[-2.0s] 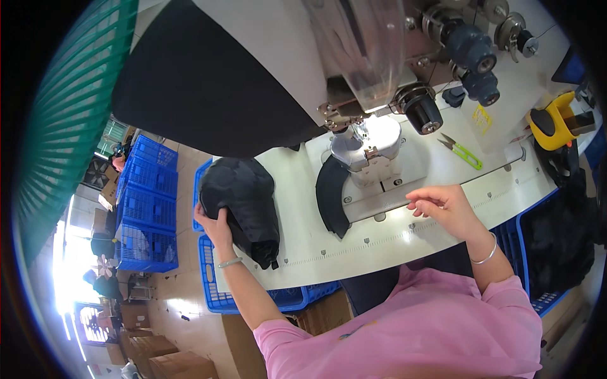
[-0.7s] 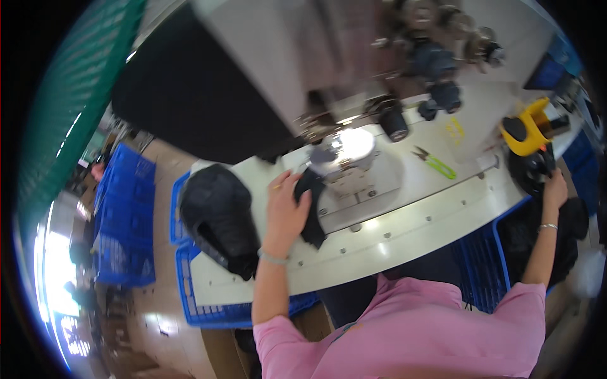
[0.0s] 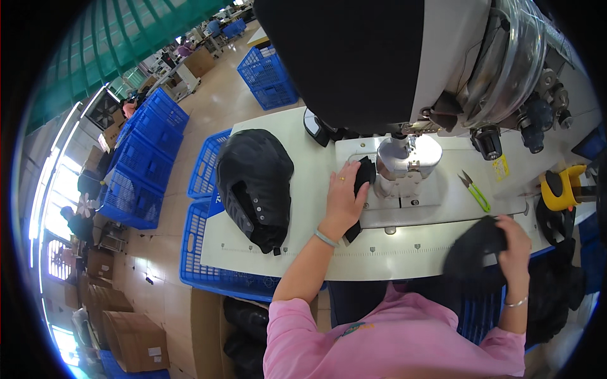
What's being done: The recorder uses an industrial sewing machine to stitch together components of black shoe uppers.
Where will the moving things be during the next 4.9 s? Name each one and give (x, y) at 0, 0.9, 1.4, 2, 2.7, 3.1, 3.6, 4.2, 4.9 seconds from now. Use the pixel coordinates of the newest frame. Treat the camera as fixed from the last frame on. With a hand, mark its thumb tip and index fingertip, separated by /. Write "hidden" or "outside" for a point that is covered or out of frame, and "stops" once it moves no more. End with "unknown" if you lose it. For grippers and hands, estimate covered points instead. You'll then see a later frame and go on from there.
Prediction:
black shoe upper: (471, 252) (442, 179) (449, 179) (448, 179) (446, 177) (448, 177) (447, 174) (442, 176) (450, 175)
curved black trim strip: (361, 197) (370, 208) (374, 203) (374, 200) (379, 203) (376, 209) (378, 200) (382, 209) (395, 211)
left hand: (367, 185)/(359, 162) (392, 200)/(399, 176) (393, 194)/(401, 177) (394, 188)/(400, 175) (393, 187)/(403, 171) (388, 186)/(397, 171) (388, 183)/(397, 165) (390, 170)/(397, 156) (394, 182)/(398, 162)
right hand: (510, 246)/(504, 228) (440, 199)/(428, 181) (447, 195)/(430, 177) (449, 194)/(431, 175) (442, 195)/(422, 180) (443, 194)/(422, 176) (445, 187)/(423, 170) (416, 193)/(422, 172) (427, 188)/(431, 168)

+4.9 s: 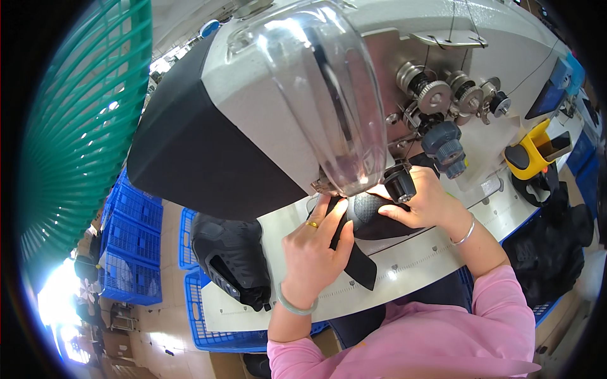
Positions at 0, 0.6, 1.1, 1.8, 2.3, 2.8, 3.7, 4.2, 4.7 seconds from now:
black shoe upper: (377, 217) (377, 208) (385, 216) (377, 204) (377, 201) (412, 171) (413, 173) (411, 174) (412, 180)
curved black trim strip: (348, 253) (361, 240) (369, 235) (374, 235) (373, 226) (369, 217) (368, 224) stops
left hand: (343, 224)/(341, 205) (331, 238)/(348, 211) (334, 228)/(345, 206) (340, 231)/(347, 215) (336, 223)/(345, 204) (337, 222)/(341, 206) (336, 227)/(345, 207) (338, 224)/(343, 207) (337, 229)/(344, 209)
right hand: (381, 215)/(379, 195) (384, 216)/(377, 185) (385, 215)/(367, 207) (384, 232)/(369, 217) (382, 216)/(365, 211) (383, 218)/(368, 210) (380, 226)/(362, 210) (385, 228)/(365, 215) (379, 231)/(359, 216)

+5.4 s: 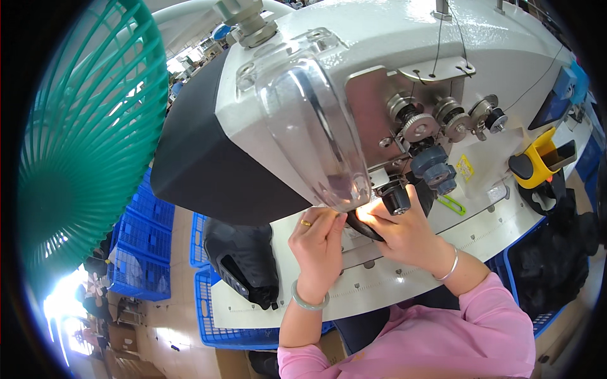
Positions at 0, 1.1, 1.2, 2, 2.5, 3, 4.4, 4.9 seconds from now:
left hand: (343, 220)/(342, 214) (344, 235)/(351, 222) (343, 223)/(344, 212) (342, 233)/(351, 218) stops
right hand: (379, 235)/(364, 219) (379, 237)/(367, 225) (368, 236)/(362, 221) (390, 241)/(370, 228) (384, 240)/(370, 226) (383, 240)/(378, 230) (380, 238)/(368, 226) (392, 233)/(372, 222)

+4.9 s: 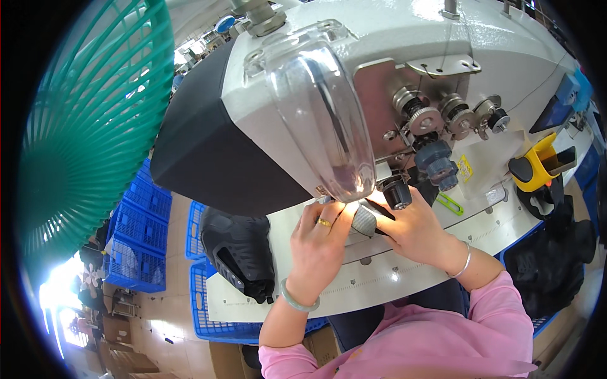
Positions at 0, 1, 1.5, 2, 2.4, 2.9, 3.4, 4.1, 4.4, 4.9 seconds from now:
curved black trim strip: (362, 220) (361, 217) (356, 206) (360, 210) (356, 209) (358, 206) (352, 202) stops
left hand: (341, 228)/(350, 208) (338, 229)/(351, 211) (339, 229)/(345, 209) (342, 228)/(350, 209) (343, 226)/(348, 209) (346, 223)/(352, 208) (342, 215)/(345, 205) stops
right hand: (389, 230)/(369, 219) (383, 233)/(369, 216) (379, 238)/(367, 215) (378, 237)/(366, 214) (380, 227)/(378, 201) (378, 222)/(373, 197) (373, 224)/(370, 199) (369, 219)/(370, 202) (370, 213)/(375, 202) (369, 211)/(377, 205)

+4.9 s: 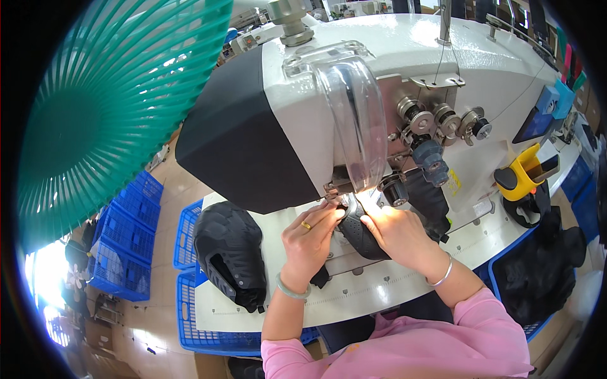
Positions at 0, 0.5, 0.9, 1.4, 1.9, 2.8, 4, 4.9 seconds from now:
black shoe upper: (408, 205) (404, 205) (390, 220) (382, 204) (394, 191) hidden (370, 282) (230, 255)
left hand: (334, 221)/(339, 212) (335, 217)/(338, 209) (341, 220)/(345, 212) (341, 238)/(340, 214) (349, 241)/(345, 214) (313, 190)/(310, 177) (343, 245)/(354, 254) (191, 255)/(184, 256)
right hand: (362, 221)/(370, 216) (363, 214)/(374, 213) (366, 201)/(362, 194) (370, 229)/(365, 204) (374, 219)/(362, 203) (380, 209)/(378, 201) (365, 237)/(360, 253) (407, 269)/(396, 263)

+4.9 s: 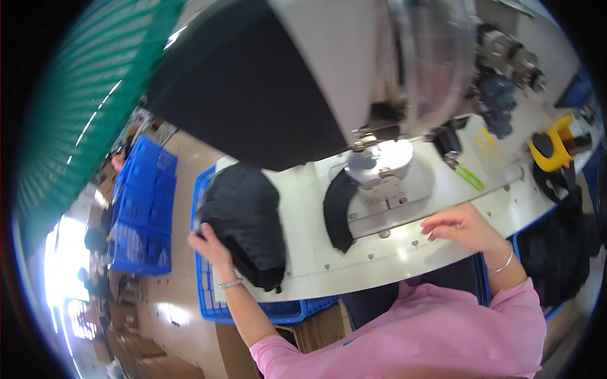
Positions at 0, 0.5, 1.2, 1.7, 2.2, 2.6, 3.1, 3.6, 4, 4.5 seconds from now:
black shoe upper: (555, 180) (555, 179) (470, 254) (429, 193) (419, 179) (418, 182) (417, 178) (413, 184) (416, 183) (418, 164)
curved black trim strip: (336, 210) (336, 210) (340, 212) (328, 229) (356, 226) (354, 222) (354, 216) (349, 227) (351, 222) (353, 215)
left hand: (204, 225)/(197, 227) (199, 218)/(186, 210) (345, 201)/(337, 182) (333, 210)/(325, 174) (365, 211)/(370, 181) (362, 207)/(373, 177) (363, 201)/(373, 173) (356, 192)/(365, 172) (360, 197)/(370, 176) (361, 190)/(366, 169)
right hand: (435, 234)/(423, 226) (563, 173)/(568, 168) (490, 236)/(475, 230) (426, 197)/(405, 190) (420, 185)/(399, 169) (421, 185)/(403, 169) (424, 178)/(406, 163) (420, 181)/(401, 169) (423, 179)/(403, 166) (404, 199)/(394, 175)

